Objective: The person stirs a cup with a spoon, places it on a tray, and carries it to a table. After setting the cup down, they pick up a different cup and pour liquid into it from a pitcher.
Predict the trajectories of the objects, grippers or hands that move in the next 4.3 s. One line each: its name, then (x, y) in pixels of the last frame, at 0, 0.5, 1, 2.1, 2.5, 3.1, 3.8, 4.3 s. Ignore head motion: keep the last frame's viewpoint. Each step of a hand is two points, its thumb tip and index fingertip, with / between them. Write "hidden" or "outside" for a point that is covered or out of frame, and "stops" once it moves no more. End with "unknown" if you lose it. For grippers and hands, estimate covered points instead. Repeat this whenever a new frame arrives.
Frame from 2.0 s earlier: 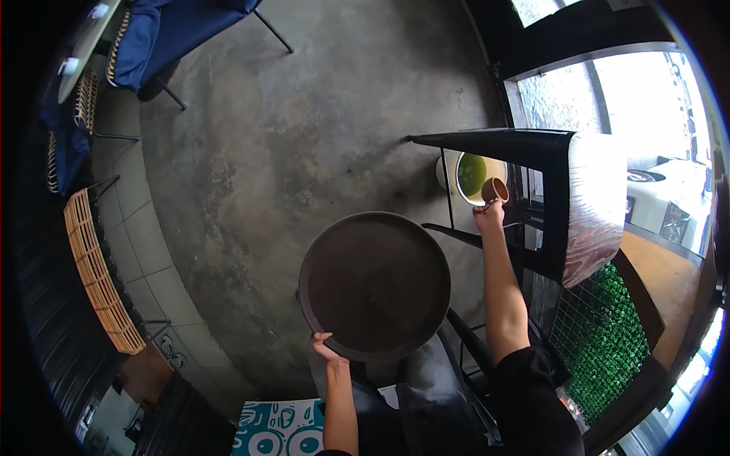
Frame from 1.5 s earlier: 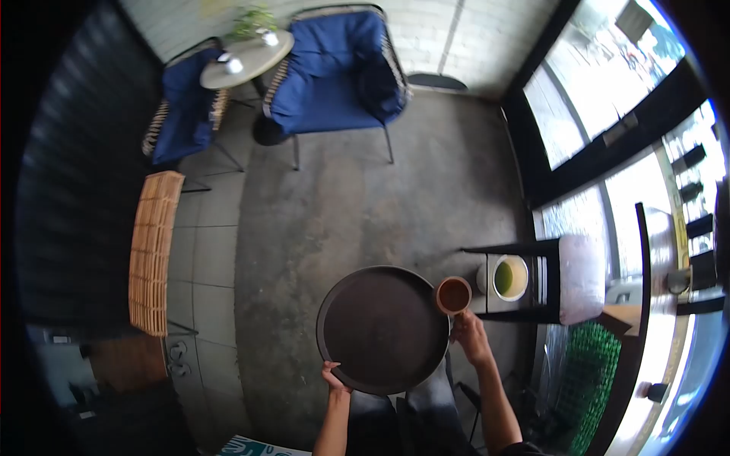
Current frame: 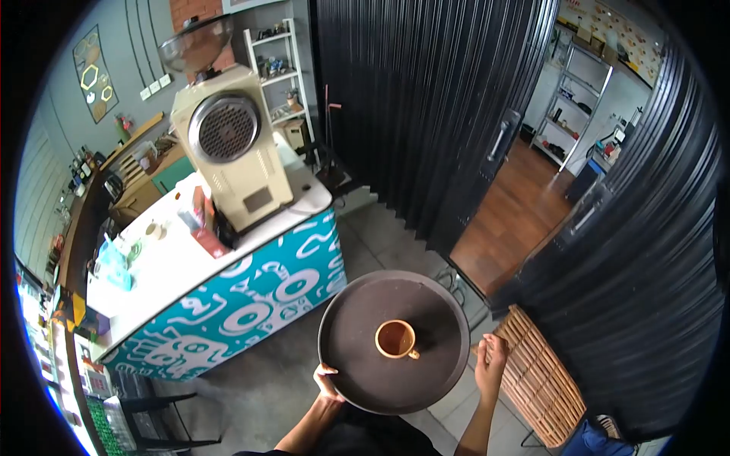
round dark brown serving tray: (394, 341) (421, 235) (405, 164) (322, 111) (280, 109) (231, 129) (195, 151) (183, 157)
brown ceramic mug: (396, 339) (422, 236) (403, 165) (322, 112) (280, 111) (232, 135) (195, 156) (183, 162)
left hand: (329, 365)/(340, 348) (362, 247)/(373, 240) (362, 184)/(368, 179) (298, 132)/(302, 129) (269, 132)/(271, 130) (227, 152)/(227, 148) (183, 166)/(181, 169) (172, 178)/(172, 179)
right hand: (480, 340)/(483, 334) (482, 232)/(476, 237) (448, 151)/(445, 160) (346, 92)/(341, 102) (294, 91)/(289, 101) (240, 116)/(238, 125) (211, 140)/(213, 147) (198, 146)/(202, 148)

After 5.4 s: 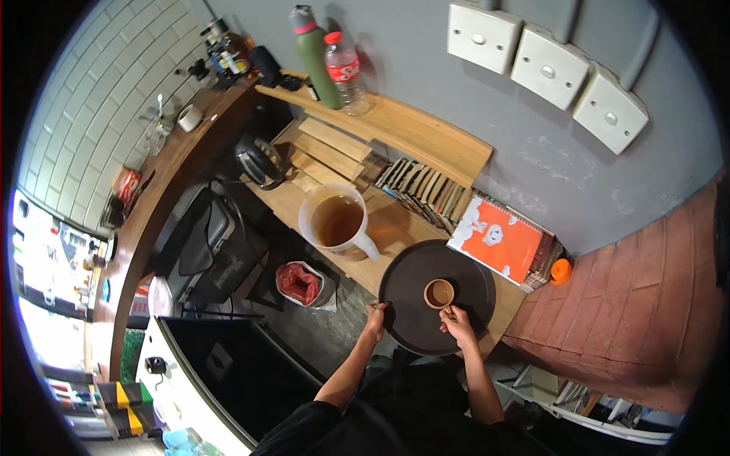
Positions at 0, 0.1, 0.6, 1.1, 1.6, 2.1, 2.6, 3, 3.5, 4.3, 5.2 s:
brown ceramic mug: (439, 294) (439, 294) (396, 307) outside outside outside outside stops
left hand: (385, 301)/(377, 297) (384, 308)/(376, 302) (325, 375)/(329, 368) outside outside outside outside outside outside outside outside
right hand: (440, 310)/(442, 311) (440, 307)/(440, 311) (398, 314)/(398, 319) outside outside outside outside outside outside outside outside

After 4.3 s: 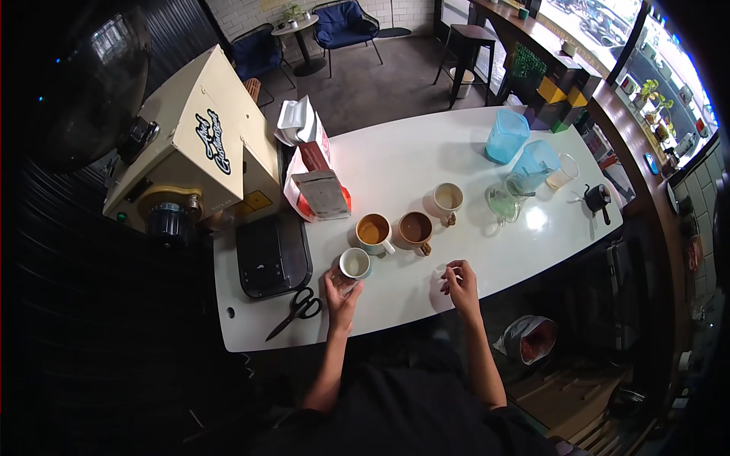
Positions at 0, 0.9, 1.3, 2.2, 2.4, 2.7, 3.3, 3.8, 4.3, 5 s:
cream ceramic mug: (447, 198) (447, 198) (447, 198) (448, 199) (450, 204) (452, 216) (455, 237) (472, 266) (502, 308) (573, 384)
left hand: (359, 278)/(342, 264) (374, 271)/(352, 258) (373, 271)/(357, 258) (367, 260)/(339, 251) (369, 259)/(338, 247) (369, 260)/(339, 245) (376, 264)/(342, 243) (371, 277)/(346, 259) (474, 334)/(482, 286) (558, 396)/(581, 371)
right hand: (448, 264)/(447, 264) (427, 249)/(427, 244) (427, 247)/(427, 243) (450, 217)/(445, 219) (454, 218)/(447, 226) (453, 231)/(448, 243) (457, 252)/(447, 259) (473, 281)/(462, 288) (500, 330)/(487, 336) (565, 399)/(557, 401)

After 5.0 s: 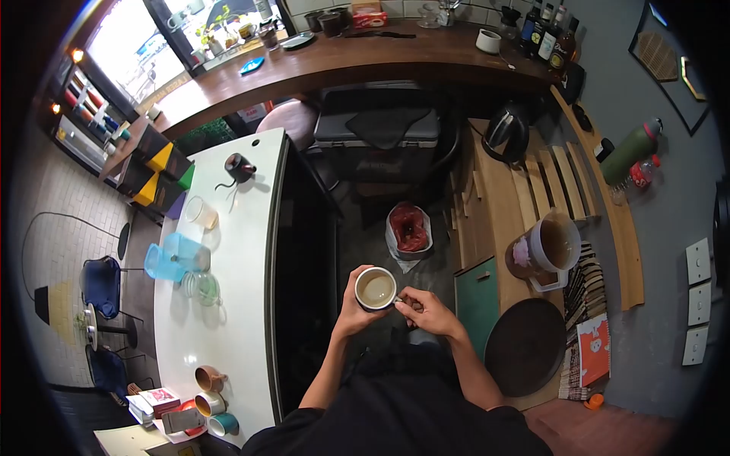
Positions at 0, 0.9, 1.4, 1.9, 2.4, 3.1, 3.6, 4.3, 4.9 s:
brown ceramic mug: (209, 378) (209, 378) (209, 378) (209, 377) (209, 380) (211, 378) (212, 379) (210, 375) (268, 327)
cream ceramic mug: (375, 288) (233, 348) (221, 347) (216, 346) stops
left hand: (390, 306)/(372, 267) (250, 355)/(220, 337) (230, 384)/(220, 378) (222, 377)/(220, 370) (223, 384)/(224, 380) (217, 392)/(223, 386) (222, 393)/(228, 389) (214, 399)/(218, 382) (250, 348)/(265, 342)
right hand: (394, 301)/(398, 306) (251, 344)/(258, 349) (232, 343)/(239, 348) (226, 345)/(233, 348) (223, 346)/(230, 350) (221, 346)/(230, 349) (222, 347)/(230, 350) (223, 376)/(198, 351) (272, 345)/(255, 303)

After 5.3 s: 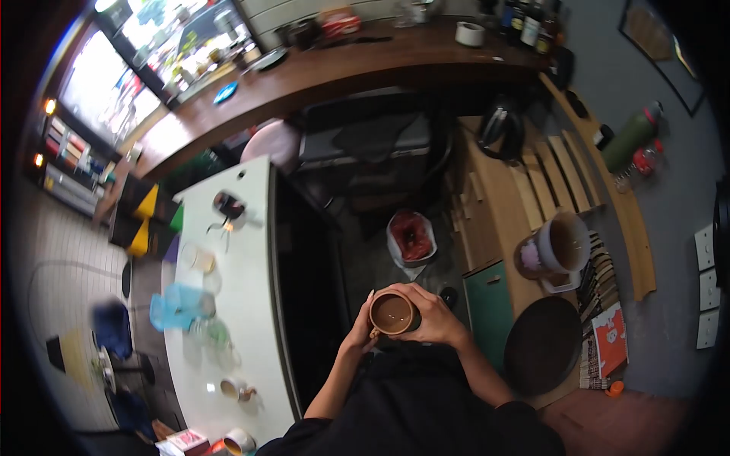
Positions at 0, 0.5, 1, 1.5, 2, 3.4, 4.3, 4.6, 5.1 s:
brown ceramic mug: (391, 312) (489, 232) (515, 207) (522, 209) (529, 202) (509, 192) stops
clear plastic pitcher: (554, 250) (554, 250) (552, 252) (552, 254) (554, 246) (540, 220) (540, 214) (540, 213) (541, 208)
left hand: (369, 291)/(392, 289) (475, 206)/(497, 219) (506, 188)/(523, 202) (513, 188)/(526, 207) (520, 183)/(531, 199) (497, 174)/(510, 186) stops
right hand: (392, 334)/(392, 283) (569, 251)/(577, 243) (574, 279)/(560, 284) (576, 276)/(558, 289) (578, 266)/(564, 282) (568, 227)/(561, 248) (566, 216)/(562, 239) (567, 215)/(562, 237) (568, 210)/(563, 232)

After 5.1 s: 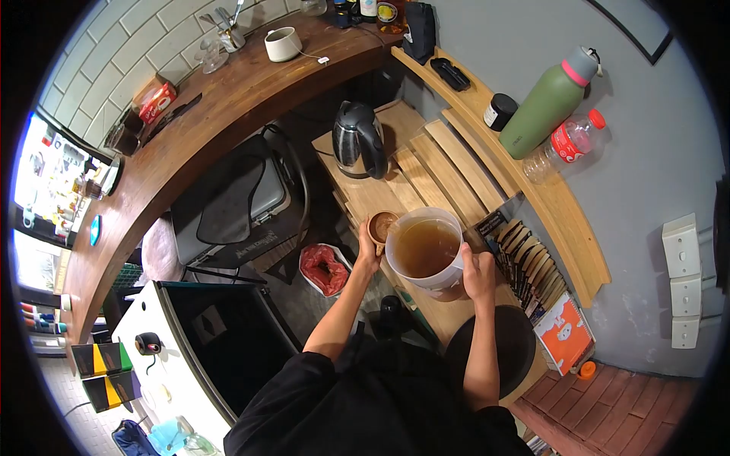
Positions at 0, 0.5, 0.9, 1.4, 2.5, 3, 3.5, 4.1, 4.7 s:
brown ceramic mug: (383, 228) (382, 227) (379, 228) (381, 229) (392, 253) (393, 294) (425, 368) (486, 378) (493, 360)
clear plastic pitcher: (425, 250) (424, 249) (422, 249) (425, 250) (470, 282) stops
left hand: (364, 212)/(388, 214) (363, 212)/(388, 213) (361, 212)/(385, 212) (361, 213)/(386, 214) (377, 232)/(401, 243) (379, 265)/(406, 286) (427, 332)/(436, 349) (466, 344)/(464, 349) (448, 340)/(448, 327)
right hand: (463, 242)/(464, 264) (460, 242)/(461, 262) (458, 239)/(458, 262) (464, 243)/(464, 265) (505, 295)/(493, 311) (512, 321)/(511, 320) (418, 389)/(459, 362) (474, 385)/(503, 365) (483, 365)/(509, 348)

